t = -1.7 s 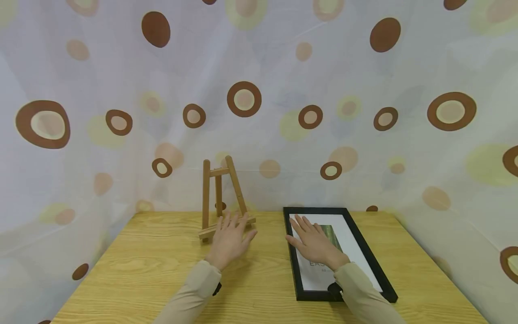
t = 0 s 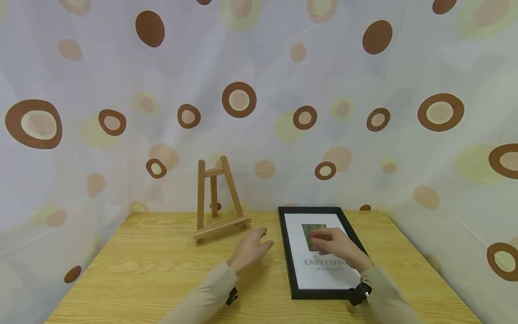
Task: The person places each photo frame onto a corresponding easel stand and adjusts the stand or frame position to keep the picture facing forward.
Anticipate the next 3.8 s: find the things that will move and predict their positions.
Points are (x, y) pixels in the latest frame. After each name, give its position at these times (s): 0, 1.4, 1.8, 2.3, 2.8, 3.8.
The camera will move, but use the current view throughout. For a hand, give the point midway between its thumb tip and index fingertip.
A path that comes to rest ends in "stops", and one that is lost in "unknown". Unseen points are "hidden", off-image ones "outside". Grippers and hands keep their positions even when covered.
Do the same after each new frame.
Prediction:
black photo frame with forest print: (328, 248) (328, 248) (328, 249) (327, 247) (326, 247) (320, 240)
left hand: (276, 232) (289, 249) (288, 250) (284, 248) (286, 253) (283, 248)
right hand: (316, 234) (373, 249) (371, 255) (368, 254) (368, 257) (363, 258)

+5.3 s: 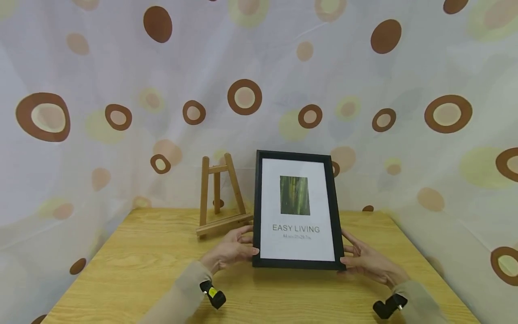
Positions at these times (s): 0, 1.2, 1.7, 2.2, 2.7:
black photo frame with forest print: (296, 208) (272, 194) (262, 190) (252, 186) (241, 184)
left hand: (264, 236) (241, 226) (232, 223) (224, 221) (215, 220)
right hand: (343, 240) (314, 228) (306, 222) (296, 217) (285, 216)

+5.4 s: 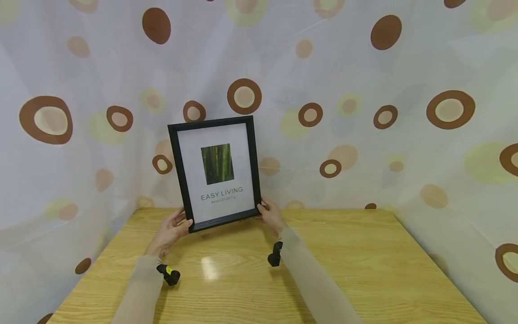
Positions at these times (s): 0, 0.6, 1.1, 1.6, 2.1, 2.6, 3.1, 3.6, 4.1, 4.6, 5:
black photo frame with forest print: (219, 176) (219, 174) (220, 175) (221, 175) (224, 175) (231, 175) (242, 175) (249, 175) (256, 176) (263, 177) (266, 177)
small wooden easel stand: hidden (228, 224) (228, 226) (229, 226) (230, 228) (236, 228) (246, 229) (251, 231) (256, 231) (262, 231) (265, 232)
left hand: (199, 210) (204, 215) (203, 216) (204, 215) (205, 215) (212, 214) (221, 214) (227, 214) (232, 214) (238, 213) (241, 212)
right hand: (265, 198) (265, 198) (263, 200) (265, 204) (265, 207) (272, 209) (283, 211) (287, 213) (292, 214) (298, 214) (302, 215)

